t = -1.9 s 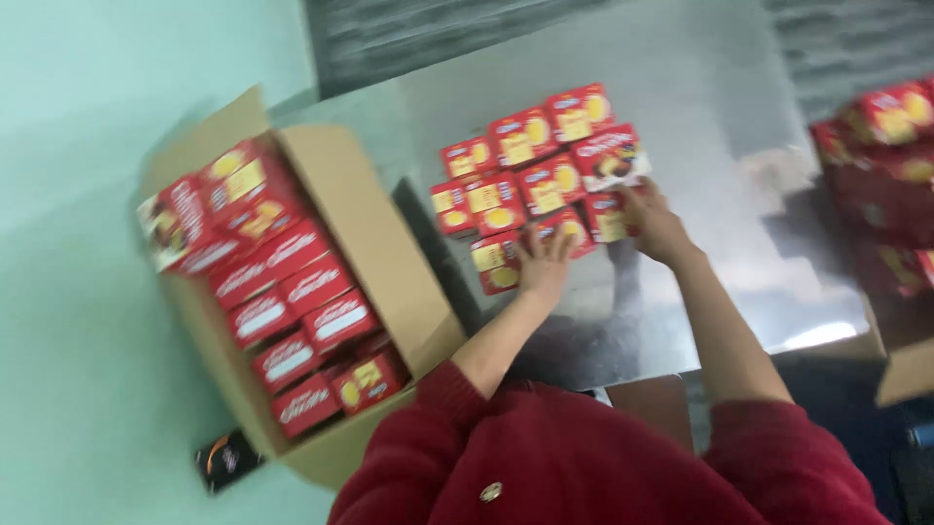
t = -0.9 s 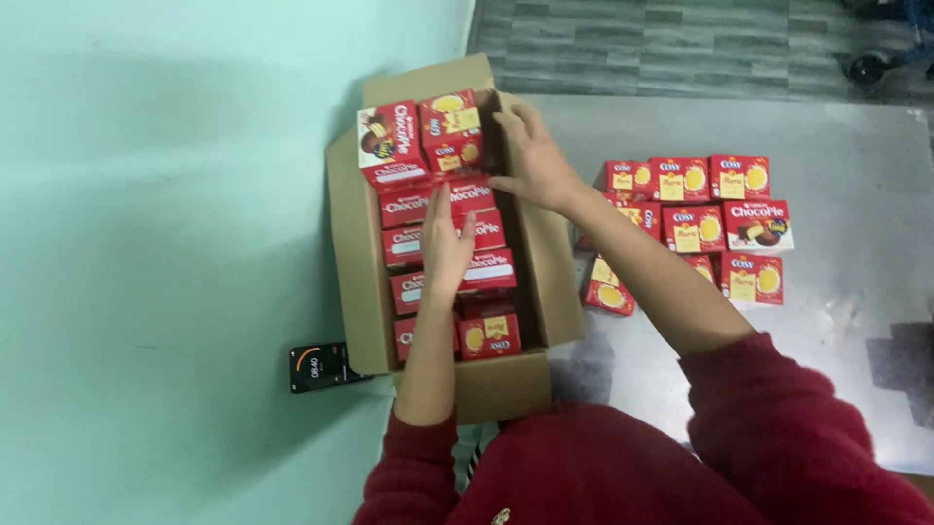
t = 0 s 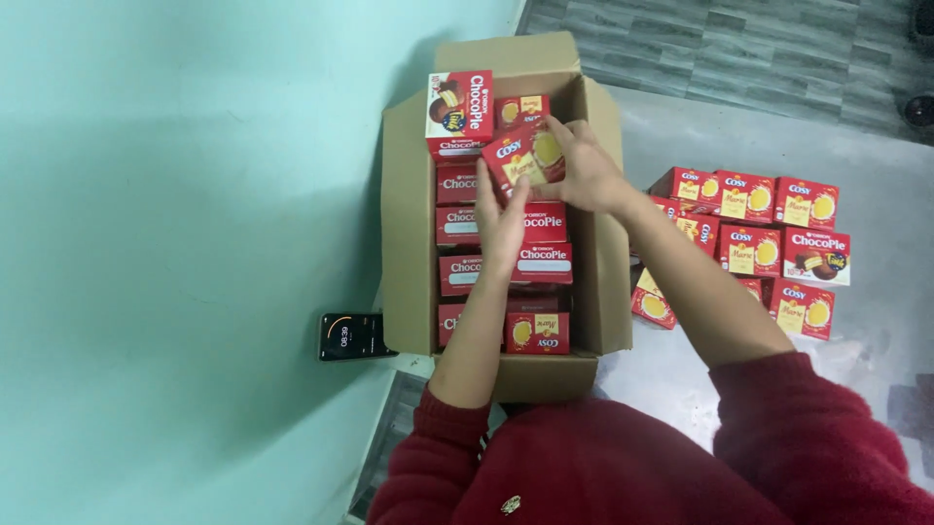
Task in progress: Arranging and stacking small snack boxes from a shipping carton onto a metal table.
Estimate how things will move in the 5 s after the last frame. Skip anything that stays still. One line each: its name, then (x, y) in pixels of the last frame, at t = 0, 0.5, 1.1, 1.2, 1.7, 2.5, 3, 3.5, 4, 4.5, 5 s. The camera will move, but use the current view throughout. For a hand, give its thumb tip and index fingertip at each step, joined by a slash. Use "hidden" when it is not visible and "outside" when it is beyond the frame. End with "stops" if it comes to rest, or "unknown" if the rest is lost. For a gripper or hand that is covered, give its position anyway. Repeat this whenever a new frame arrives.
red Cosy Marie biscuit box: (525, 159) (561, 183) (726, 278) (731, 302) (718, 350) (660, 344) (652, 342) stops
red and white ChocoPie box: (460, 106) (460, 106) (460, 106) (460, 106) (460, 106) (460, 106) (460, 106) (456, 103) (465, 111) (543, 167) (676, 240)
left hand: (533, 178)/(484, 161) (543, 197)/(500, 145) (712, 288)/(689, 232) (722, 312)/(690, 254) (654, 335)/(606, 297) (702, 345)/(665, 297) (570, 222)/(557, 183) (481, 163)/(428, 151) (470, 148)/(426, 143) (520, 159)/(509, 124) (666, 237)/(659, 181)
right hand: (528, 198)/(545, 120) (575, 227)/(620, 139) (709, 330)/(792, 234) (722, 348)/(766, 276) (711, 388)/(755, 345) (659, 379)/(678, 327) (663, 310)/(686, 277) (476, 132)/(499, 66) (465, 111)/(486, 67) (591, 162)/(600, 131) (673, 257)/(683, 219)

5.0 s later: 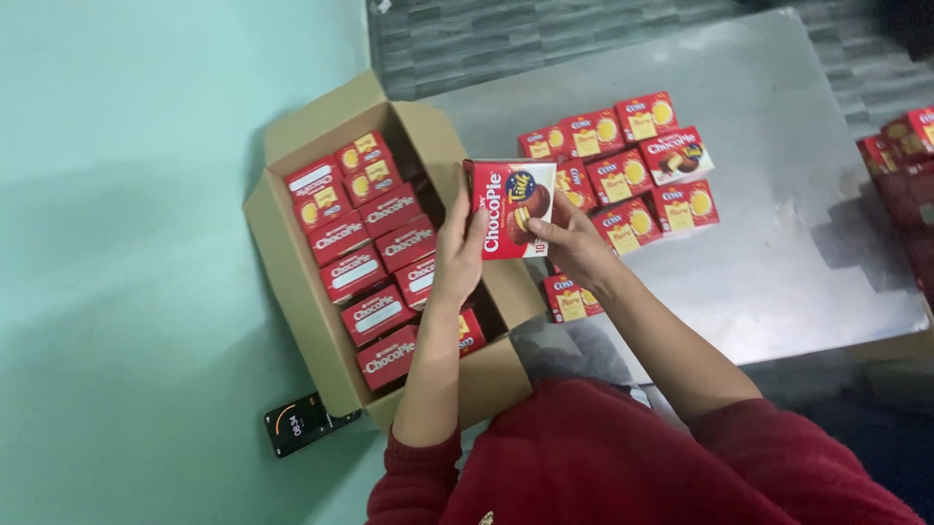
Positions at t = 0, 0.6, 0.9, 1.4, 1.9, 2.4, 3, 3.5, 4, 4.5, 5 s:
red and white ChocoPie box: (512, 209) (666, 270) (642, 295) (644, 277) stops
red and white ChocoPie box: (417, 281) (417, 281) (417, 281) (417, 281) (417, 281) (450, 284) (427, 287) (508, 257) (708, 254) (720, 269) (694, 257)
left hand: (493, 213)/(469, 168) (632, 310)/(628, 256) (600, 355)/(589, 308) (642, 343)/(626, 292) (466, 303)/(440, 258) (446, 325)/(436, 269) (411, 303)/(384, 285) (479, 276)/(453, 249) (675, 289)/(645, 237) (701, 298)/(683, 268) (691, 305)/(702, 275)
right hand: (524, 223)/(523, 185) (674, 275)/(671, 284) (658, 296)/(652, 318) (642, 293)/(660, 286) (498, 295)/(493, 239) (478, 306)/(464, 259) (473, 297)/(469, 246) (544, 277)/(548, 231) (704, 255)/(746, 227) (727, 269)/(754, 259) (692, 264)/(714, 249)

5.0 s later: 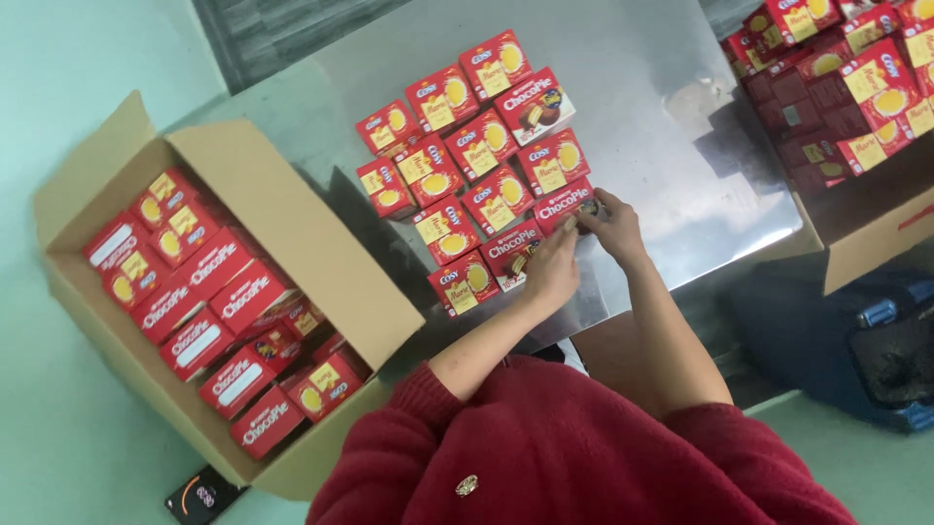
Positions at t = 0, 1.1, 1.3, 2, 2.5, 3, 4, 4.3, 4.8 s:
red Cosy Marie biscuit box: (324, 386) (330, 356) (321, 357) (255, 380) (317, 337) (426, 279) (635, 193) (623, 189) (624, 186)
left hand: (570, 261)/(575, 228) (341, 378)/(313, 348) (347, 369)/(315, 331) (236, 397)/(206, 361) (326, 368)/(218, 326) (429, 322)/(369, 264) (536, 312)/(520, 267) (541, 312)/(524, 270) (399, 302)/(372, 276)
right hand: (570, 212)/(591, 189) (332, 336)/(308, 325) (319, 344)/(299, 334) (299, 350)/(278, 304) (368, 338)/(346, 265) (462, 307)/(455, 221) (653, 176)/(666, 169) (640, 180)/(649, 165) (459, 201)/(444, 164)

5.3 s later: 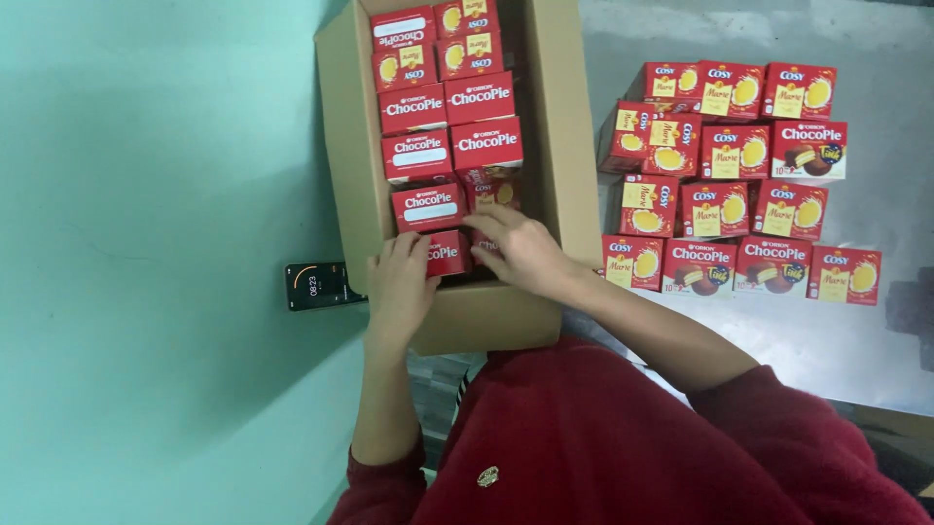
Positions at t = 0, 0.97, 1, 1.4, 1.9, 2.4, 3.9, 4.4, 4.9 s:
red and white ChocoPie box: (436, 255) (476, 239) (478, 238) (510, 236) (640, 187) (811, 174) (884, 110) stops
red and white ChocoPie box: (429, 207) (429, 207) (429, 207) (429, 207) (429, 207) (429, 207) (429, 207) (429, 207) (443, 225)
left hand: (435, 281)/(429, 242) (489, 270)/(475, 222) (492, 270)/(479, 223) (522, 267)/(451, 181) (577, 237)/(565, 171) (733, 177)/(719, 122) (760, 223)/(751, 203) (540, 214)/(529, 144) (441, 248)/(435, 205)
right hand: (472, 249)/(464, 220) (515, 199)/(495, 181) (518, 199)/(495, 182) (556, 189)/(505, 178) (695, 182)/(657, 135) (808, 203)/(825, 161) (830, 133)/(846, 112) (618, 151)/(623, 105) (475, 236)/(456, 201)

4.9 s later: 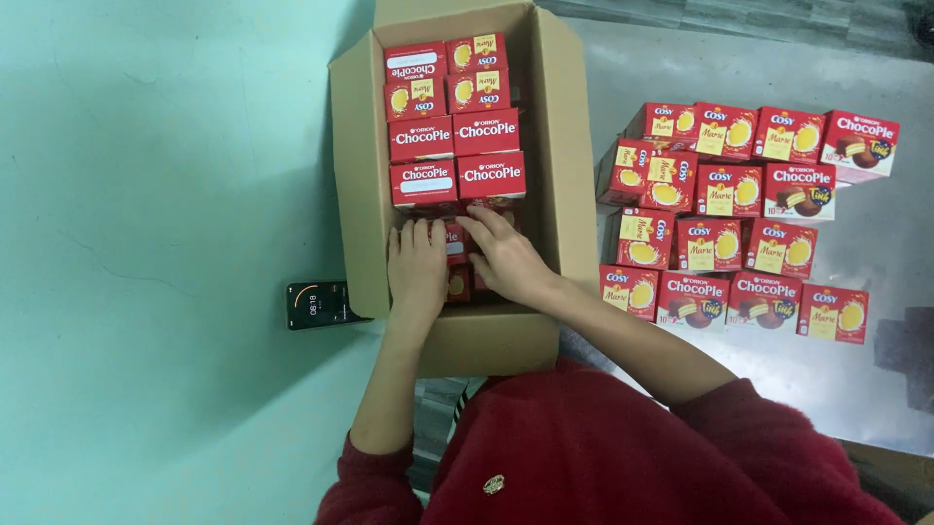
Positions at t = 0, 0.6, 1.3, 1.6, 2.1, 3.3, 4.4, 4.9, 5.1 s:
red and white ChocoPie box: (445, 242) (485, 239) (699, 203) (858, 212) (872, 226) (867, 210) stops
red and white ChocoPie box: (492, 175) (492, 175) (492, 175) (492, 175) (492, 175) (492, 175) (505, 185) (553, 185) (616, 181)
left hand: (441, 264)/(437, 223) (459, 241)/(447, 215) (646, 215)/(632, 180) (796, 265)/(787, 203) (771, 258)/(785, 212) (563, 221)/(542, 162) (503, 216)/(459, 144) (524, 213)/(495, 159) (593, 227)/(560, 154)
right hand: (475, 254)/(458, 219) (513, 246)/(521, 175) (702, 211)/(759, 155) (860, 213)/(920, 193) (890, 226)/(921, 227) (612, 187)/(618, 145) (515, 218)/(518, 156) (584, 198)/(601, 150) (654, 191)/(669, 153)

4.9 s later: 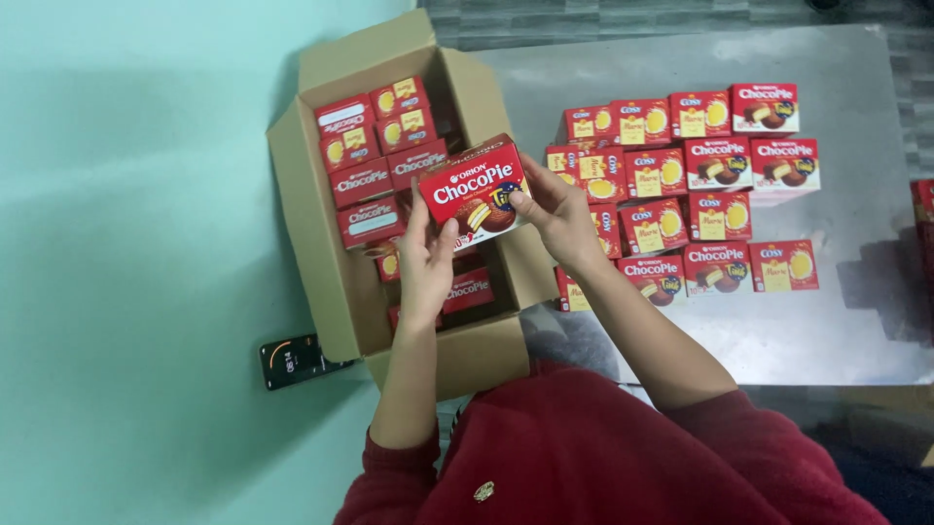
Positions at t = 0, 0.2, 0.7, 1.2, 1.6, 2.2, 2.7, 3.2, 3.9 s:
red and white ChocoPie box: (476, 193) (530, 178) (766, 187) (834, 224) (815, 231) (778, 210) stops
left hand: (456, 223)/(420, 181) (518, 222)/(473, 164) (693, 293)/(698, 230) (704, 286)/(725, 238) (689, 293)/(712, 246) (690, 292)/(715, 249) (694, 286)/(712, 257) (679, 251)/(701, 218) (394, 246)/(371, 196)
right hand: (503, 198)/(511, 154) (566, 180)/(573, 145) (808, 184)/(813, 177) (870, 232)/(877, 229) (851, 233)/(850, 225) (816, 238)/(850, 226) (758, 271)/(798, 270) (710, 208)/(746, 182) (410, 236)/(396, 184)

